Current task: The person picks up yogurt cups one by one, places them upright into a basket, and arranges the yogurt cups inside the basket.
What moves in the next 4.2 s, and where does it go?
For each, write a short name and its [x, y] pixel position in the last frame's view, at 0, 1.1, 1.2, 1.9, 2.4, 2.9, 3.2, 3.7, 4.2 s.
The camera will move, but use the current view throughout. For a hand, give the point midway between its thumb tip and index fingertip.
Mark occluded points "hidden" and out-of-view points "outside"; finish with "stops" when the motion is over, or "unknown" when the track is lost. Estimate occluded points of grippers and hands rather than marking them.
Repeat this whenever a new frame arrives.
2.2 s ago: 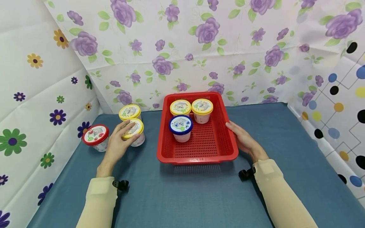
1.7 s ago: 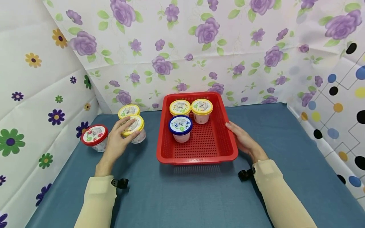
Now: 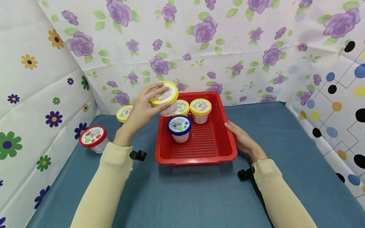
yogurt cup with yellow lid: [165, 98] [200, 108] [202, 109] [205, 121] [205, 125] [206, 127] stops
left hand: [168, 97] [202, 105] [204, 107] [207, 119] [209, 124] [210, 127] [210, 129] [210, 129] [206, 128]

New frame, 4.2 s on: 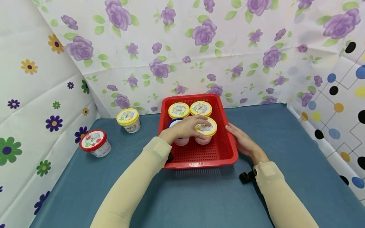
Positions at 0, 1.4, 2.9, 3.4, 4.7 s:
left hand: [206, 131] [203, 121] [179, 107] [160, 111] [131, 119]

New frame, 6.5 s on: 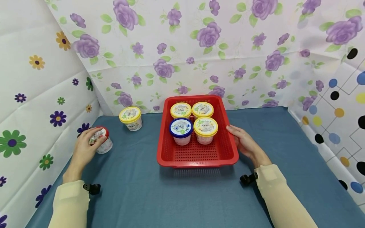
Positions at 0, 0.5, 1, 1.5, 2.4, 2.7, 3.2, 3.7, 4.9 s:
yogurt cup with red lid: [99, 140] [99, 140] [99, 140] [99, 140] [99, 136] [102, 129] [112, 123] [123, 119] [152, 105]
left hand: [104, 131] [103, 134] [103, 135] [102, 135] [101, 131] [105, 126] [114, 120] [123, 117] [152, 105]

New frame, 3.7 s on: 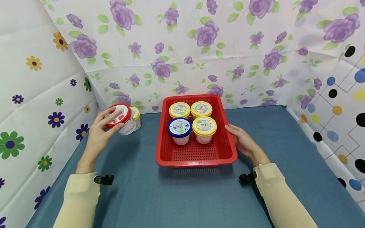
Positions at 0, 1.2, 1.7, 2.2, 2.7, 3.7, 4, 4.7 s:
yogurt cup with red lid: [121, 119] [150, 105] [165, 108] [177, 114] [185, 122] [186, 130] [187, 131] [187, 137]
left hand: [122, 117] [150, 105] [166, 108] [177, 113] [185, 122] [186, 129] [187, 130] [186, 136]

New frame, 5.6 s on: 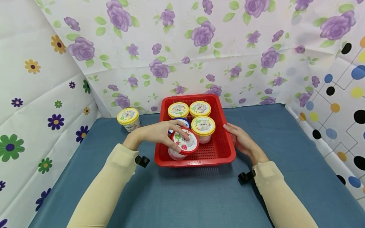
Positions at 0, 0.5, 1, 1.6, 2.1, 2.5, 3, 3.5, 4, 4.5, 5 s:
yogurt cup with red lid: [183, 144] [182, 146] [181, 147] [179, 149] stops
left hand: [182, 144] [181, 148] [181, 150] [178, 146] [178, 145] [178, 146] [177, 147] [177, 146] [177, 146] [178, 145] [174, 130]

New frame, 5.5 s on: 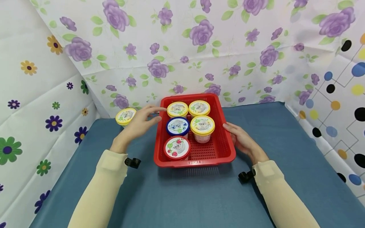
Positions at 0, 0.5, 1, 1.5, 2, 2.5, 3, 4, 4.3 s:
left hand: [162, 115] [139, 108] [129, 110] [131, 114] [131, 115] [131, 116] [131, 118] [129, 118] [128, 115]

